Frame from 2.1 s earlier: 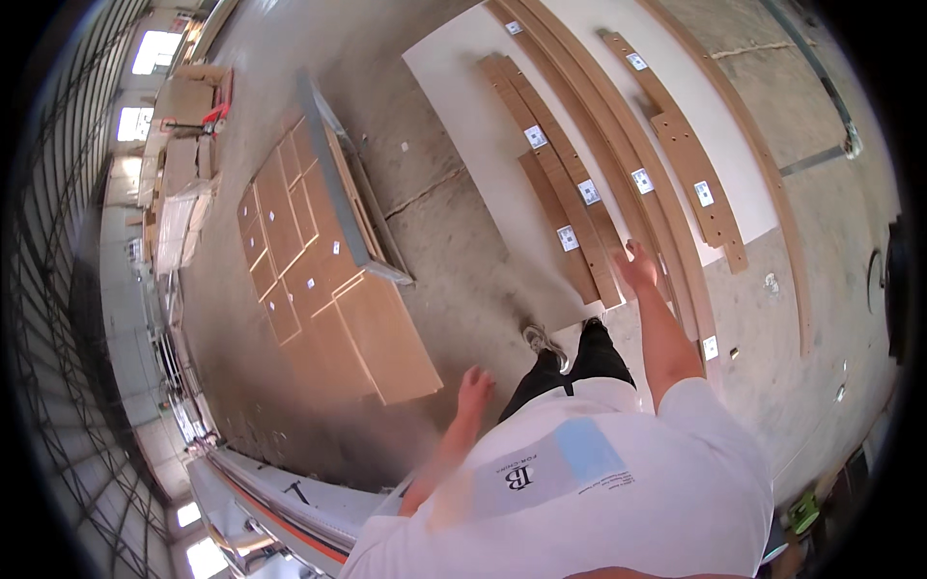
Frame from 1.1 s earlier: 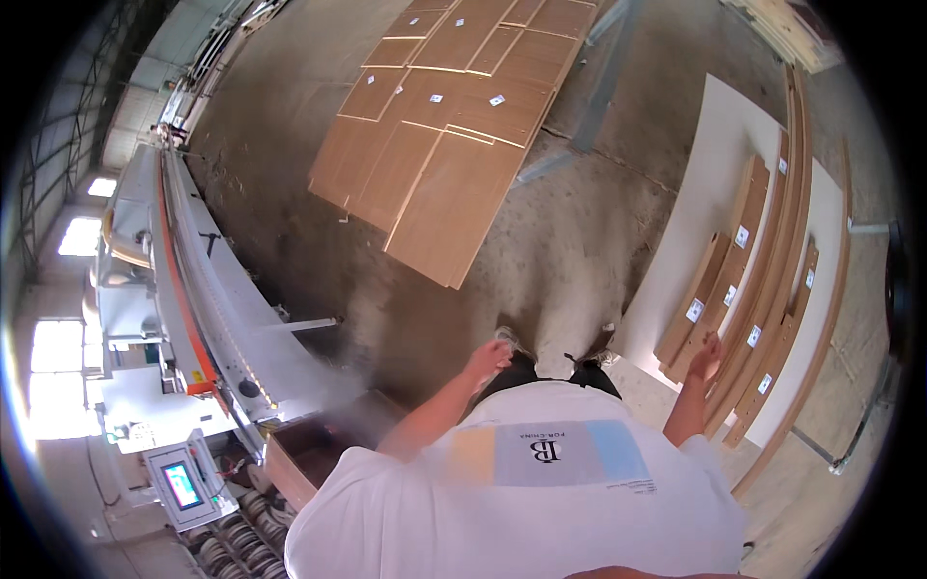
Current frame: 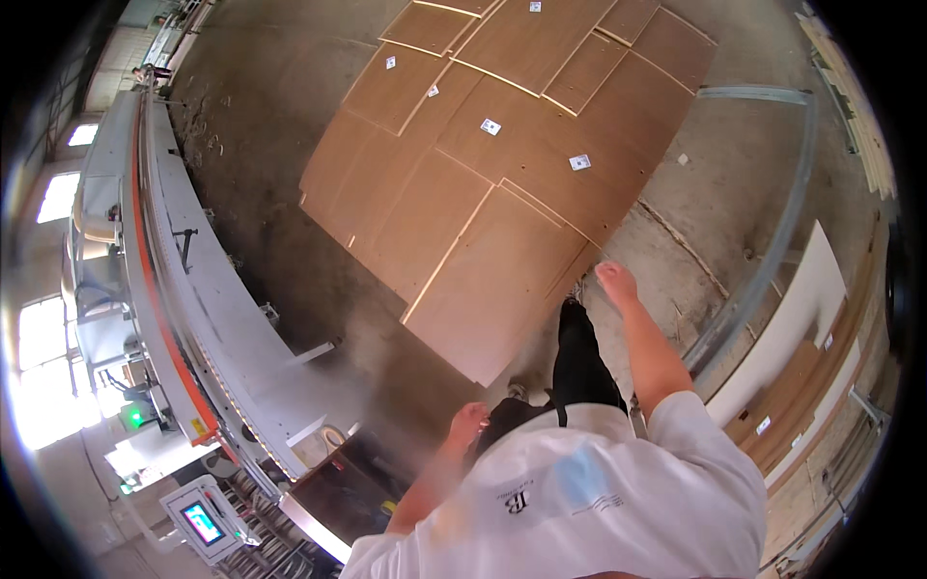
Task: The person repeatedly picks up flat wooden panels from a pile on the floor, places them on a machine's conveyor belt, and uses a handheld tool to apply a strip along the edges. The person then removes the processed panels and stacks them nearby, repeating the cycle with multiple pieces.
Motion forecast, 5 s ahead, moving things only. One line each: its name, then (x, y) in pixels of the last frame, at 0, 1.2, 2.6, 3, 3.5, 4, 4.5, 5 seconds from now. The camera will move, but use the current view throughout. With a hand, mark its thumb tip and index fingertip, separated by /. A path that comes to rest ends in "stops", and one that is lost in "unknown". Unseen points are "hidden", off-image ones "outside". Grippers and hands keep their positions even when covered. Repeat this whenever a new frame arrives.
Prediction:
square brown panel with notched corner: (577, 166) (577, 165) (463, 432) (331, 513) (246, 511) (227, 516) (224, 508) (199, 477)
rectangular brown panel with label: (490, 127) (498, 132) (420, 488) (357, 551) stops
left hand: (484, 407)/(486, 406) (496, 184)/(493, 198) (443, 508)/(448, 497) (396, 562)/(392, 551) (358, 529)/(360, 516) (297, 497)/(298, 488) (292, 474)/(296, 469) (272, 454)/(276, 447)
right hand: (596, 267)/(600, 266) (623, 229)/(626, 236) (588, 352)/(583, 329) (394, 436)/(402, 414) (289, 439)/(297, 426) (258, 455)/(265, 448) (277, 450)/(287, 447) (257, 422)/(265, 422)

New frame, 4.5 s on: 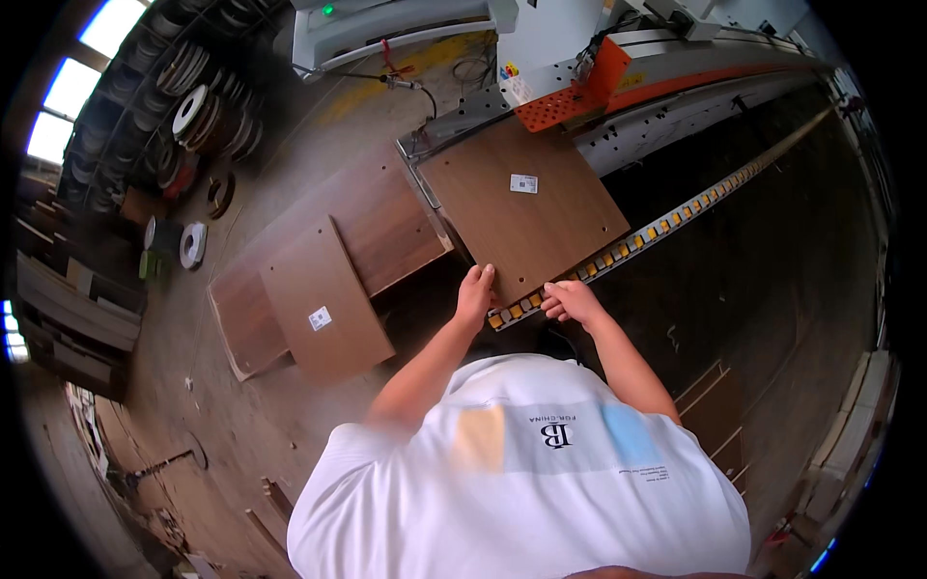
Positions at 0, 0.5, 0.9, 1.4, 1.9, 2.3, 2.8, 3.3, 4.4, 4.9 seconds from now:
square brown panel with notched corner: (524, 203) (616, 149) (630, 153) stops
rectangular brown panel with label: (324, 304) (324, 304) (324, 304) (324, 304) (327, 308) (422, 278) (526, 199) (581, 180) (719, 199) (719, 199)
left hand: (490, 264)/(496, 271) (529, 231)/(536, 239) (564, 217)/(564, 217) (435, 324)/(438, 319) (343, 379)/(328, 376) (404, 336)/(395, 324) (493, 253)/(470, 234) (524, 231)/(502, 213) (609, 180)/(597, 163) (656, 324)/(657, 321)
right hand: (549, 283)/(545, 297) (592, 244)/(584, 256) (629, 223)/(624, 232) (459, 299)/(462, 303) (403, 334)/(409, 337) (516, 298)/(522, 306) (579, 279)/(573, 283) (618, 244)/(603, 244) (581, 435)/(572, 435) (521, 439)/(521, 432)

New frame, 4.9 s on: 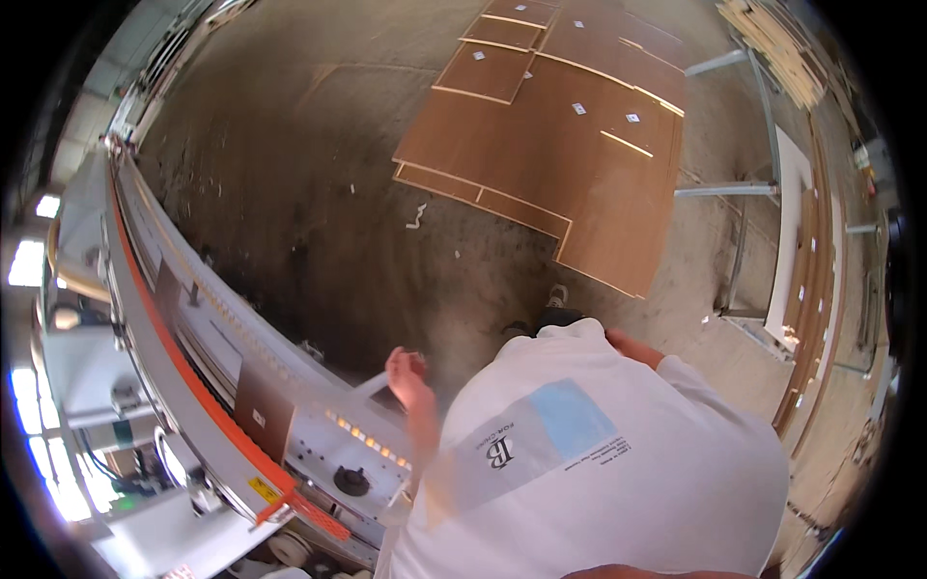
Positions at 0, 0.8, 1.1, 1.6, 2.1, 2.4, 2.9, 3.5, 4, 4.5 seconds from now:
small rectangular brown panel: (636, 123) (636, 123) (636, 123) (636, 120) (632, 169) (622, 200) (572, 200) (402, 369) (382, 497) (347, 474)
left hand: (402, 355)/(400, 350) (540, 281)/(538, 282) (540, 253)/(538, 256) (530, 240)/(528, 242) (537, 239)/(534, 243) (592, 231)/(595, 241) (549, 236)/(540, 241) (428, 401)/(425, 398) (416, 504)/(418, 496) (377, 488)/(378, 476)
right hand: (596, 336)/(591, 337) (606, 240)/(608, 247) (618, 180)/(625, 183) (622, 152)/(628, 146) (614, 225)/(621, 218) (601, 258)/(606, 254) (614, 260)/(618, 259) (591, 251)/(598, 253) (486, 293)/(490, 290) (549, 302)/(553, 297)

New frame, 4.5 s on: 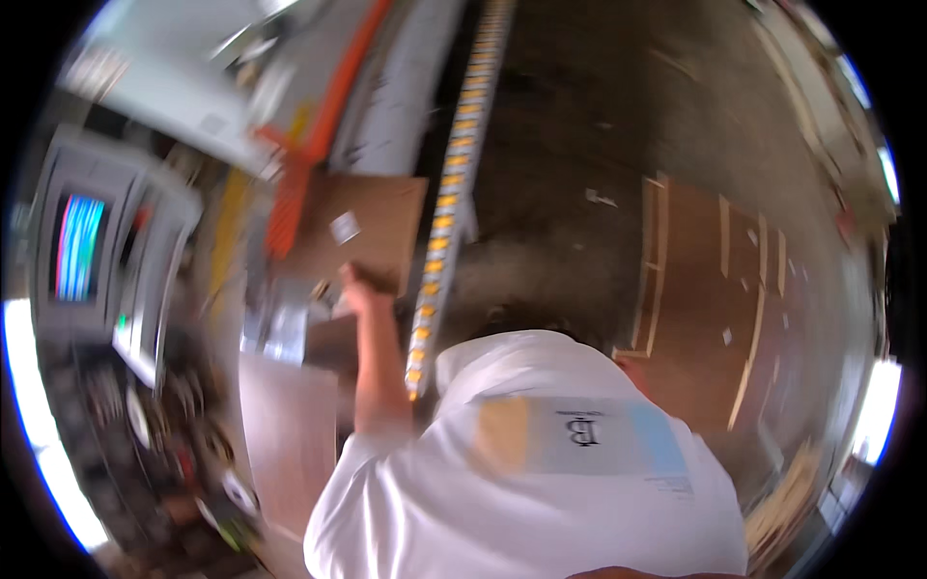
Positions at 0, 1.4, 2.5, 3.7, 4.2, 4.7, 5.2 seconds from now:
square brown panel with groove: (743, 245) (743, 245) (731, 231) (719, 201) (651, 182) (448, 226) (354, 293)
left hand: (342, 268)/(352, 260) (660, 191)/(654, 195) (712, 191)/(709, 188) (680, 210)/(677, 209) (627, 240)/(621, 233) (406, 306)/(417, 304) (345, 356)/(357, 350)
right hand: (610, 363)/(610, 363) (641, 351)/(635, 355) (639, 308)/(631, 311) (675, 334)/(666, 336) (695, 247)/(683, 240) (550, 240)/(535, 233) (484, 252)/(480, 254)

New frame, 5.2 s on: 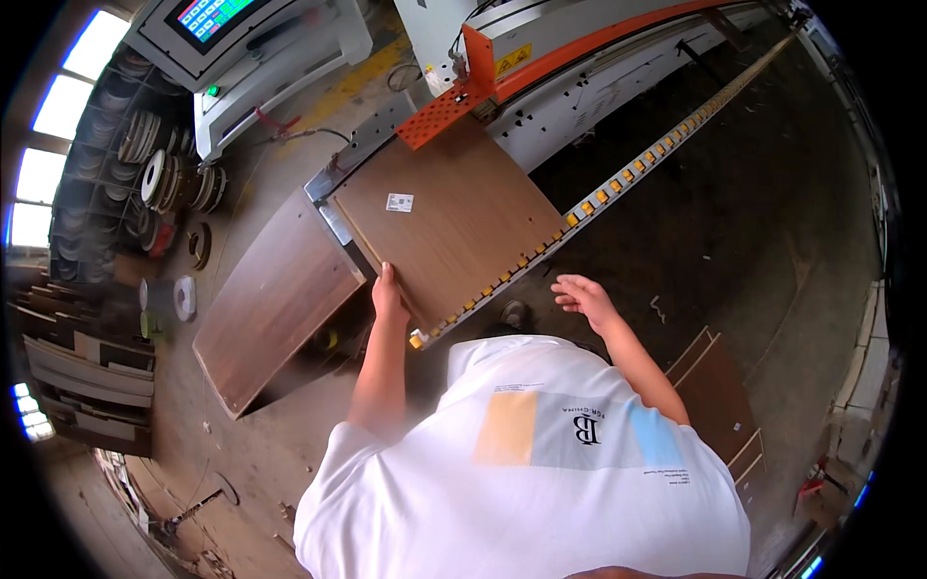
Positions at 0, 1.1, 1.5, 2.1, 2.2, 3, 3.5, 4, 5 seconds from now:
square brown panel with groove: (443, 224) (588, 140) (588, 140) hidden hidden hidden hidden hidden hidden
left hand: (388, 264)/(399, 267) (508, 160)/(491, 153) (662, 246)/(659, 244) (736, 233)/(731, 233) (752, 247)/(748, 246) (775, 231)/(771, 229) (810, 348)/(808, 348) (790, 419)/(787, 418) (752, 492)/(750, 493)
right hand: (567, 284)/(560, 282) (622, 371)/(618, 370) (646, 383)/(640, 381) (664, 360)/(660, 358) (678, 346)/(673, 346) (759, 358)/(754, 356) (759, 382)/(757, 379) (749, 410)/(748, 405) (733, 443)/(730, 431)

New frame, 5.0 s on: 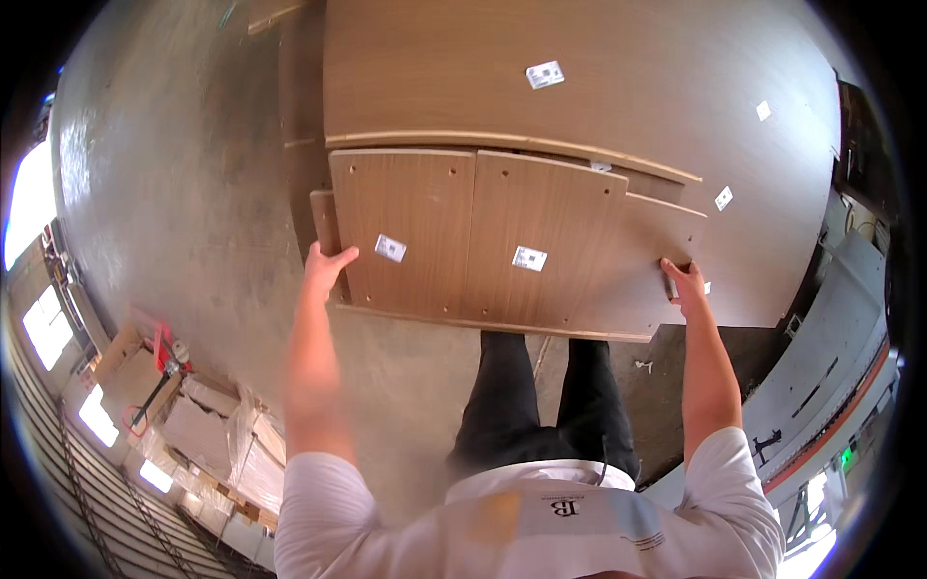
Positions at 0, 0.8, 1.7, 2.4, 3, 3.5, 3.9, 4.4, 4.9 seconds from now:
stack of small brown panels: (507, 246) (549, 100) (551, 101) (570, 60) (664, 81) (628, 60) stops
large notched brown panel with groove: (514, 75) (514, 75) (514, 75) (514, 75) (514, 75) (359, 114) (362, 117) (541, 91) (624, 76)
left hand: (356, 253)/(331, 245) (350, 110)/(309, 114) (344, 113)/(307, 117) (440, 120)/(404, 110) (460, 249)/(452, 228) (374, 291)/(387, 301) (347, 306)/(373, 297) (362, 154)/(380, 162) (393, 175)/(385, 165)
right hand: (665, 260)/(675, 264) (713, 163)/(735, 169) (712, 160)/(714, 175) (583, 136)/(629, 125) (673, 152)/(704, 142) (440, 134)/(470, 135) (433, 165)/(455, 181) (624, 195)/(616, 213) (624, 184)/(649, 179)

